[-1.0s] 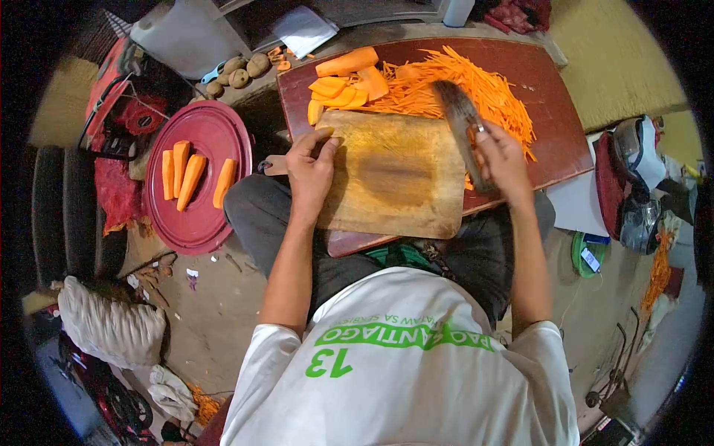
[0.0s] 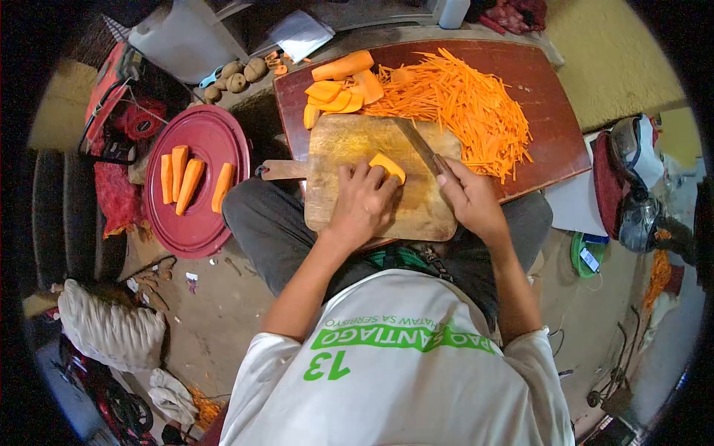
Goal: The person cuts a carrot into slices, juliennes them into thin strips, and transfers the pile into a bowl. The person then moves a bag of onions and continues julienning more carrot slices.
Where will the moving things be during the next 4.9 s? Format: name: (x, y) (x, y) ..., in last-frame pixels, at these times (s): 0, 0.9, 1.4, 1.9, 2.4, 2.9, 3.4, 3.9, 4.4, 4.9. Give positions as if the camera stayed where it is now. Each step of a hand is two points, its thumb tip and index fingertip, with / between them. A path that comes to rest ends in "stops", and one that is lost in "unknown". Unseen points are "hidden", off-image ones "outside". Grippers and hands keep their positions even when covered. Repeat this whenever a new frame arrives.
kitchen knife: (424, 151) (392, 166) (399, 175) (394, 177) (380, 164) (373, 156) (375, 160) (380, 165) (376, 167) (385, 172)
small stack of carrot slices: (387, 167) (388, 174) (387, 173) (387, 175) (385, 176) (385, 178) (383, 178) (384, 181) (380, 180) (377, 179)
left hand: (389, 199)/(395, 181) (386, 192)/(390, 173) (385, 189)/(389, 174) (381, 192)/(386, 174) (381, 193)/(383, 176) (378, 192)/(380, 174) (377, 198)/(378, 178) (375, 202)/(376, 179) (372, 196)/(375, 182) (346, 173)/(344, 173)
right hand: (441, 177)/(437, 164) (412, 195)/(412, 178) (420, 203)/(417, 188) (415, 211)/(413, 192) (405, 196)/(402, 182) (396, 181)/(392, 168) (401, 184)/(395, 173) (405, 191)/(399, 179) (400, 195)/(396, 182) (415, 199)/(407, 187)

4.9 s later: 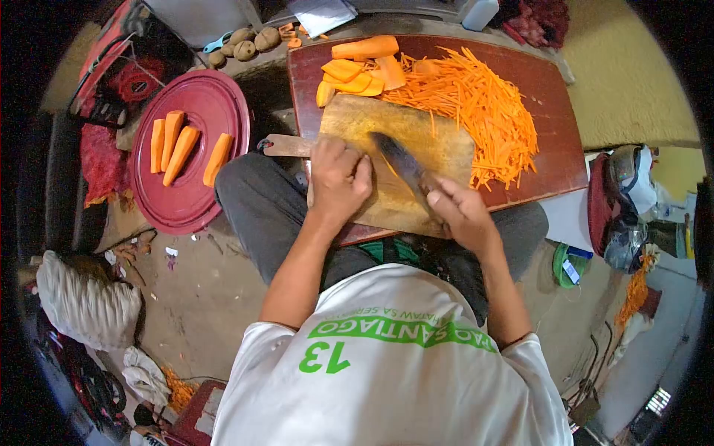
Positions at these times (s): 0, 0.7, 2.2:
kitchen knife: (403, 163) (493, 112) (449, 162)
left hand: (361, 159)/(359, 159) (378, 160)/(375, 154) (390, 118)/(390, 96)
right hand: (431, 195)/(422, 181) (503, 143)/(505, 140) (449, 204)/(461, 187)

